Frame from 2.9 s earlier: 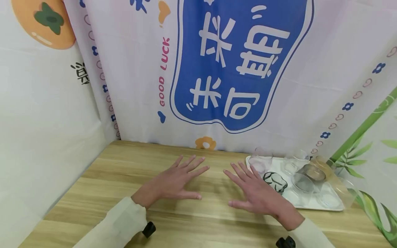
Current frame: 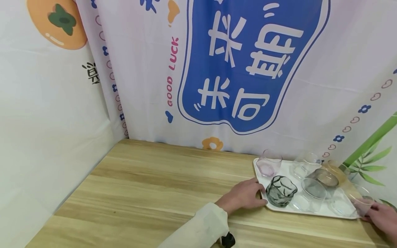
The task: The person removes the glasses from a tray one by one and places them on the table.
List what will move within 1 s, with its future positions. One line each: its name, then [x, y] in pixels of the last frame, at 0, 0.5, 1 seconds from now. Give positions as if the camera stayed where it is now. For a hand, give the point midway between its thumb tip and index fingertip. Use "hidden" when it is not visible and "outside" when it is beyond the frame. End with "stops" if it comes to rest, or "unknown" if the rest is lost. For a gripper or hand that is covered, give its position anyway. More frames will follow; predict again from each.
white rectangular tray: [307, 188] [307, 189] [298, 190]
dark green faceted glass: [282, 191] [282, 191] [271, 191]
clear rounded glass: [307, 198] [307, 198] [296, 199]
clear wide glass: [350, 200] [350, 200] [341, 204]
left hand: [259, 198] [258, 198] [248, 197]
right hand: [352, 200] [349, 205] [343, 211]

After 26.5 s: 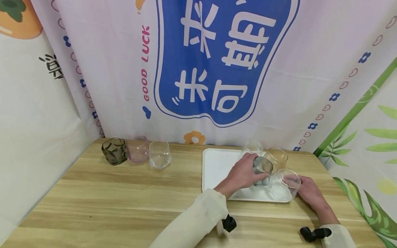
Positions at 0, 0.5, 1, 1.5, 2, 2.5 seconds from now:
smoky gray glass: [262, 171] [261, 172] [252, 172] [229, 165] [214, 163] [201, 155]
left hand: [257, 165] [257, 168] [247, 167] [225, 160] [210, 158] [197, 152]

